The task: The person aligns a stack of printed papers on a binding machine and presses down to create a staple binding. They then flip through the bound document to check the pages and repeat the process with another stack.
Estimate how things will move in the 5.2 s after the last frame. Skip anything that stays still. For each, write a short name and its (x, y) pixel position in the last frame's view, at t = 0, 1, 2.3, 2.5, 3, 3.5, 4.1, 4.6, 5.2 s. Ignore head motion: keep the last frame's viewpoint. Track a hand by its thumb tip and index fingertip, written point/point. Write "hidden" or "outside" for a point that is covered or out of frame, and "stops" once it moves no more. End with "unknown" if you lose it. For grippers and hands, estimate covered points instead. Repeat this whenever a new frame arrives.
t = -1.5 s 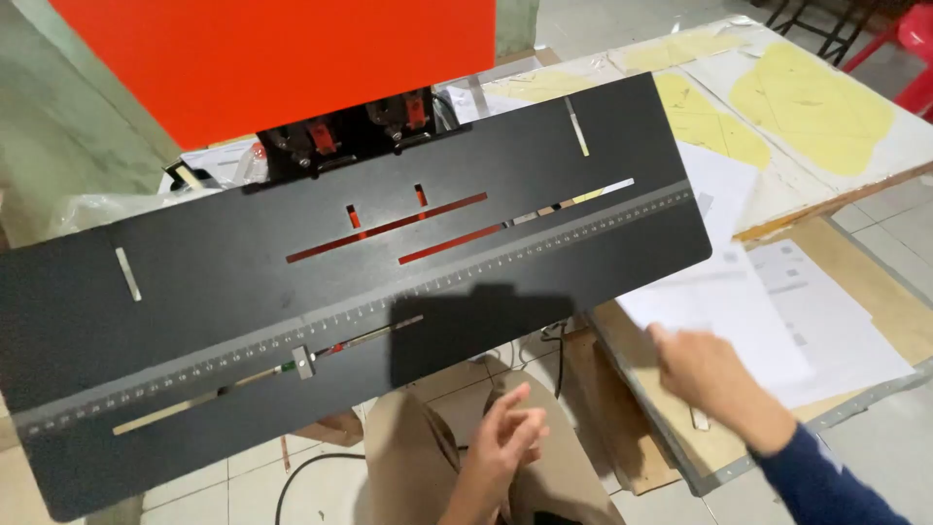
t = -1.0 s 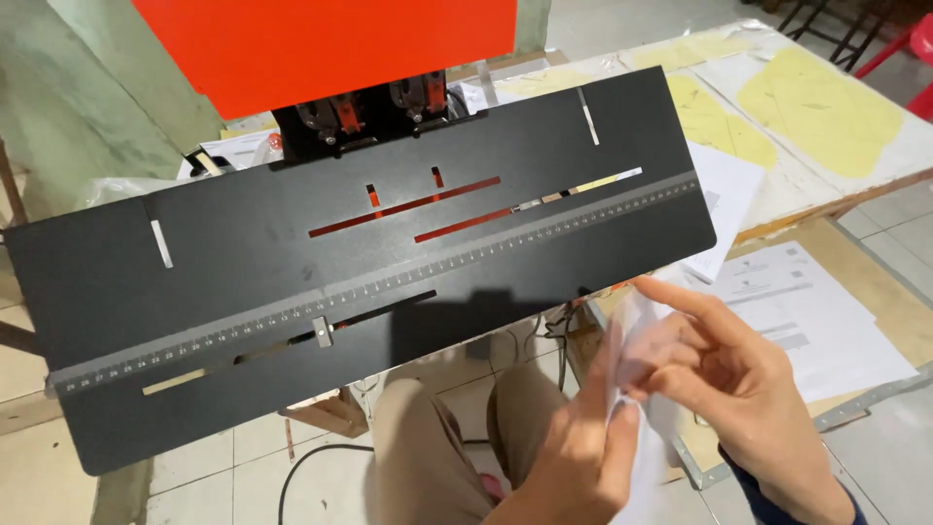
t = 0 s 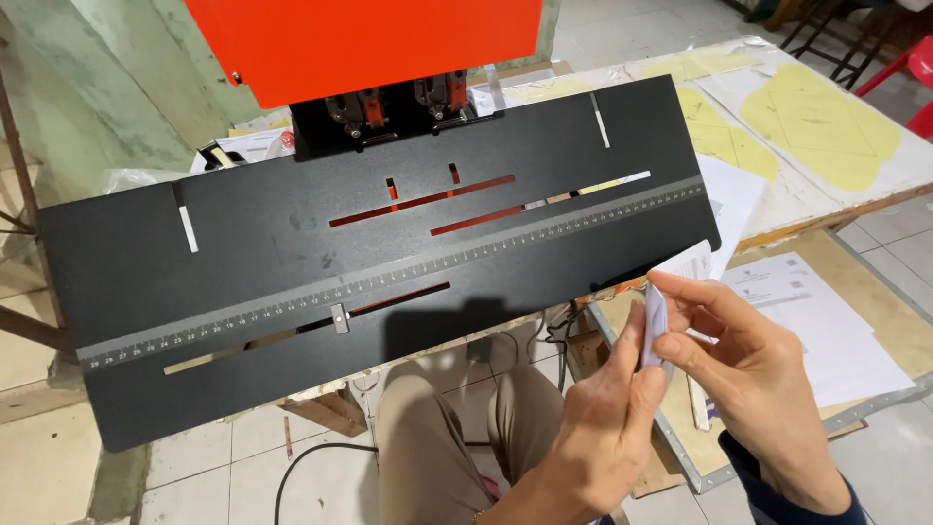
folded printed paper booklet: (660, 332) (640, 382) (649, 378) (647, 388) (665, 393) (704, 349) (701, 371) (688, 375) (669, 382)
left hand: (653, 366)/(634, 301) (651, 367)/(661, 351) (638, 363)/(649, 363) (649, 374)/(653, 362) (634, 345)/(635, 344) (659, 237)/(717, 261) (637, 294)/(699, 285) (728, 301)/(697, 298) (710, 322)/(698, 320)
right hand: (658, 337)/(650, 281) (648, 340)/(649, 289) (652, 361)/(651, 312) (660, 358)/(653, 313) (714, 357)/(718, 363) (856, 260)/outside (751, 245)/(787, 274) (733, 280)/(721, 261) (714, 305)/(709, 281)

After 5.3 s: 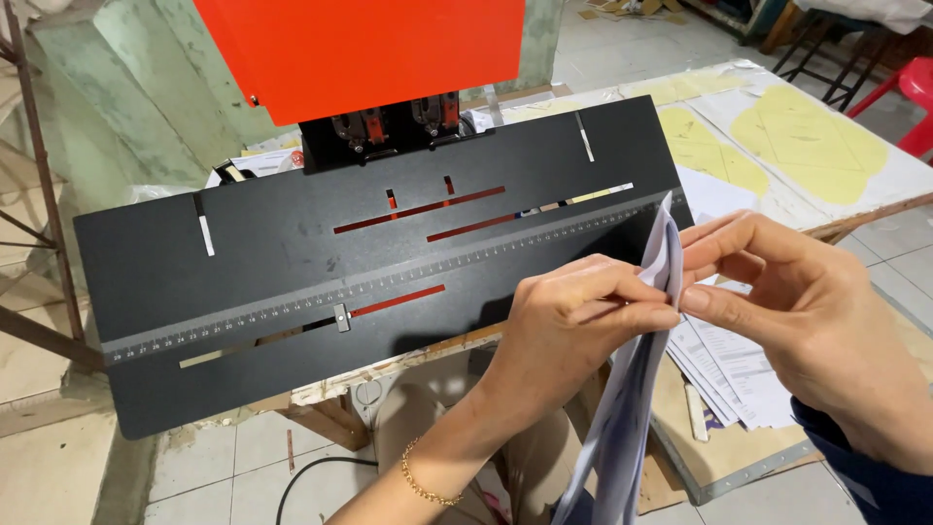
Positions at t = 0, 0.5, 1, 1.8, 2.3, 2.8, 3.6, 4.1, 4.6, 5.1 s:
folded printed paper booklet: (636, 365) (640, 368) (653, 373) (676, 386) (660, 389) (645, 396) (680, 395) (660, 359) (783, 215) (611, 224)
left hand: (676, 316)/(663, 311) (673, 333)/(671, 322) (647, 317)/(656, 337) (664, 318)/(657, 321) (660, 333)/(651, 310) (614, 328)/(606, 346) (595, 330)/(592, 332) (625, 305)/(632, 282) (719, 5)/(782, 7) (519, 158)/(555, 145)
right hand: (680, 293)/(680, 284) (681, 306)/(683, 297) (675, 312)/(677, 294) (672, 298)/(672, 311) (666, 302)/(655, 316) (652, 330)/(653, 310) (712, 329)/(609, 317) unknown

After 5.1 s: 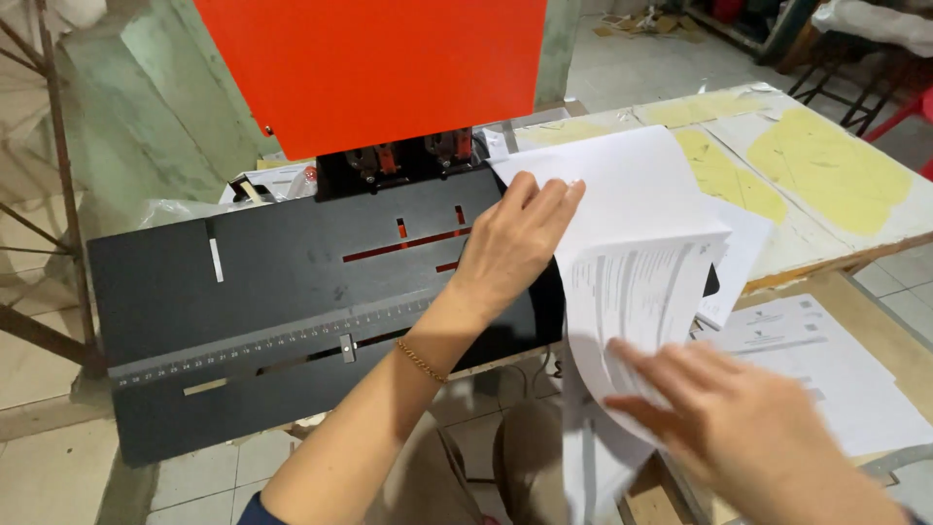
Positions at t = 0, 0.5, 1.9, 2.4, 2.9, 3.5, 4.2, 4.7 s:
folded printed paper booklet: (630, 262) (651, 251) hidden (559, 236) (465, 286) (471, 296) stops
left hand: (536, 191)/(573, 181) (608, 220)/(639, 206) (575, 282)/(549, 194) (471, 252)/(480, 196) (343, 199)/(338, 185) (334, 204)/(372, 181) (351, 206)/(342, 200) (352, 224)/(342, 193)
right hand: (615, 431)/(608, 351) (794, 236)/(839, 170) unknown

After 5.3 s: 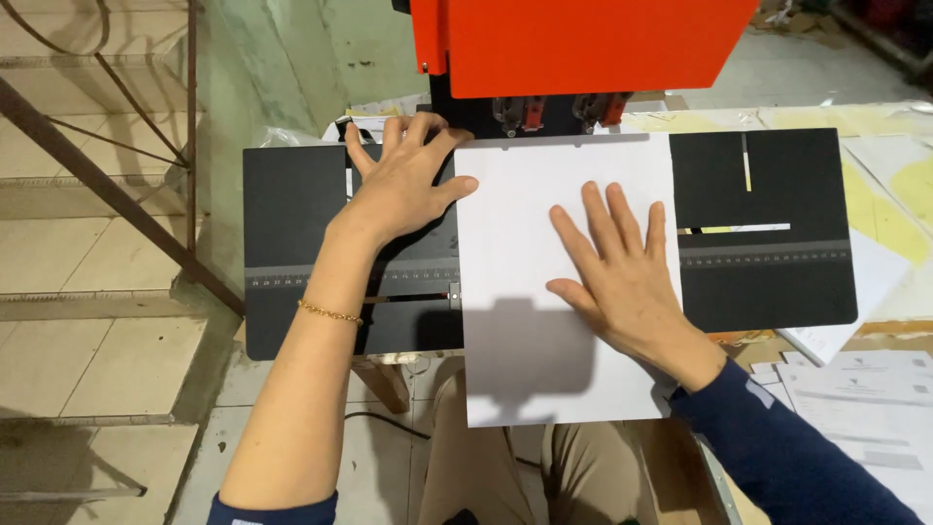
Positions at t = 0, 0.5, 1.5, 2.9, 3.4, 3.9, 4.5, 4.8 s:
folded printed paper booklet: (566, 277) (560, 277) (574, 275) (557, 271) (552, 274) (554, 281) (587, 274) (631, 278)
left hand: (472, 180)/(472, 144) (594, 280)/(584, 235) (603, 302)/(597, 264) (605, 375)/(591, 305) (589, 386)/(575, 341) (496, 433)/(481, 446) (548, 383)/(552, 365) (588, 348)/(585, 316)
right hand: (553, 283)/(559, 209) (659, 237)/(661, 213) (635, 146)/(634, 142) (603, 299)/(604, 243) (600, 300)/(603, 244) (619, 320)/(630, 268) (673, 340)/(685, 287) (696, 347)/(703, 291)

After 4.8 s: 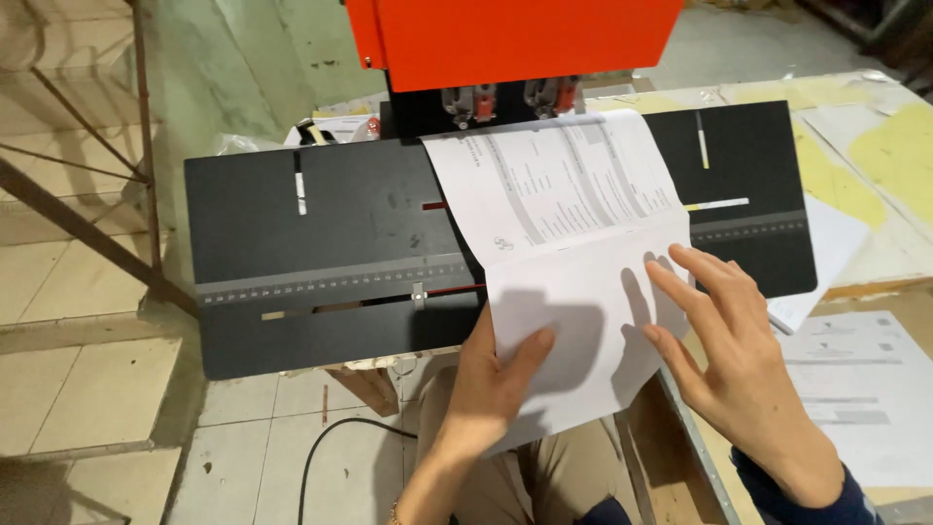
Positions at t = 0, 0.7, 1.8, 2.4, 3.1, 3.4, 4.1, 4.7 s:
folded printed paper booklet: (580, 262) (868, 488) (873, 380) stops
folded printed paper booklet: hidden hidden hidden hidden (655, 391) (635, 408) (673, 409) (719, 386)
left hand: (547, 337)/(546, 304) (663, 456)/(696, 437) (621, 468)/(646, 463) (628, 480)/(649, 481) (618, 382)/(616, 377) (592, 403)/(609, 403) (650, 386)/(636, 402) (668, 405)/(689, 360)
right hand: (653, 326)/(655, 270) outside/(914, 437) (747, 278)/(755, 258) (735, 290)/(736, 281) (608, 437)/(611, 408) (674, 391)/(674, 347) (714, 358)/(723, 345) (735, 397)/(767, 371)

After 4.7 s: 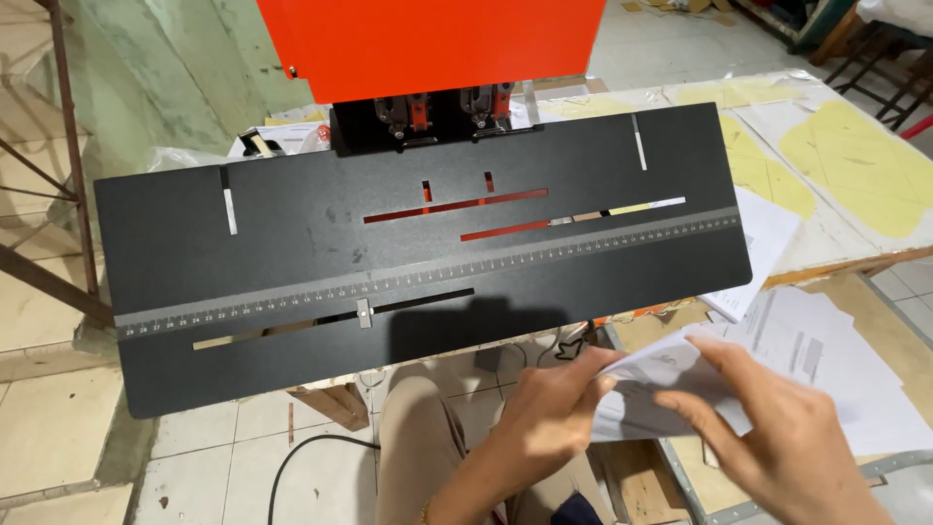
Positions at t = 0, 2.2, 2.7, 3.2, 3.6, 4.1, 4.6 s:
folded printed paper booklet: (663, 386) (535, 453) (716, 419) (541, 423) (472, 475) (466, 500) (457, 488)
left hand: (616, 410)/(635, 363) (558, 519)/outside (575, 459)/(570, 456) (376, 410)/(395, 396) (329, 492)/(358, 423) outside outside
right hand: (679, 397)/(706, 369) (576, 414)/(577, 408) (812, 505)/(838, 523) (623, 451)/(633, 458) (536, 484)/(567, 447) (549, 488)/(536, 467) (559, 501)/(527, 478)

